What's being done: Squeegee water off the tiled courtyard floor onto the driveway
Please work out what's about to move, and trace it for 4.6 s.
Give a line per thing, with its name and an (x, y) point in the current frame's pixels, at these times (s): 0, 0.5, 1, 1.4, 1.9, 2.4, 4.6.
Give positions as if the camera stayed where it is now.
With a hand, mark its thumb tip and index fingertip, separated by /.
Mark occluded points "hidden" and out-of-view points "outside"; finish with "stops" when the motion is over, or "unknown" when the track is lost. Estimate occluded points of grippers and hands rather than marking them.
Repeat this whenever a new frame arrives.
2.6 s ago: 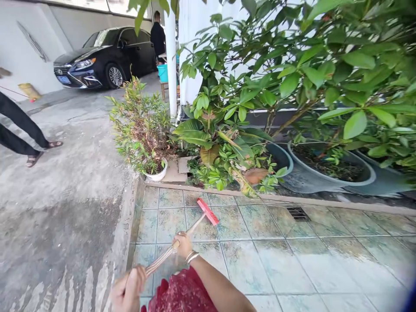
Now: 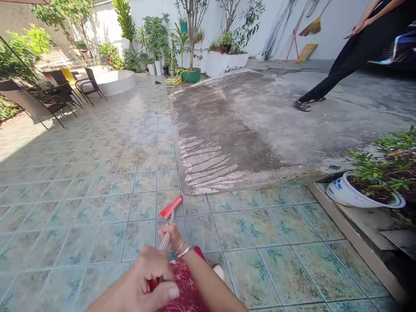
red squeegee with long striped handle: (170, 223) (177, 232) (132, 148) (131, 135) (121, 132) (112, 102) (139, 107)
left hand: (180, 292)/(166, 302) (114, 203)/(114, 221) (110, 147)/(104, 157) (122, 126)/(117, 130) (87, 108)/(84, 114) (92, 85)/(87, 88) (127, 78)/(124, 83)
right hand: (160, 231)/(167, 237) (163, 240)/(163, 242) (126, 169)/(130, 167) (130, 153)/(133, 151) (116, 146)/(116, 147) (107, 115)/(108, 115) (141, 115)/(140, 115)

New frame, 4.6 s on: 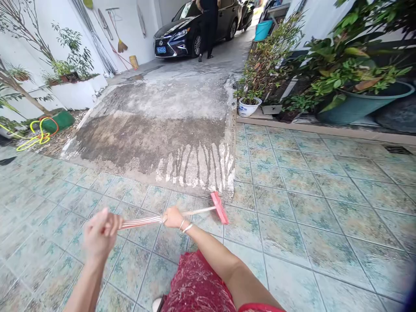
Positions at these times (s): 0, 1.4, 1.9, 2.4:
red squeegee with long striped handle: (185, 214) (104, 298) outside outside
right hand: (166, 220)/(165, 222) outside outside outside

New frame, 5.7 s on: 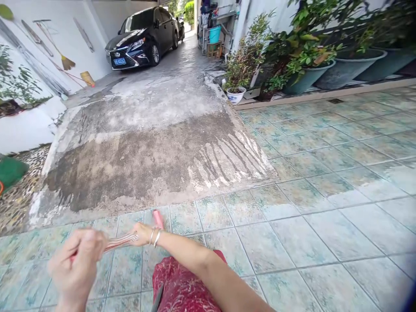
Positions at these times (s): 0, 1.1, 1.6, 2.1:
red squeegee with long striped handle: (130, 238) (203, 194) (268, 177) (337, 121)
right hand: (130, 243)/(135, 241) (199, 198)/(205, 196) (264, 181)/(272, 179) (306, 146)/(314, 143)

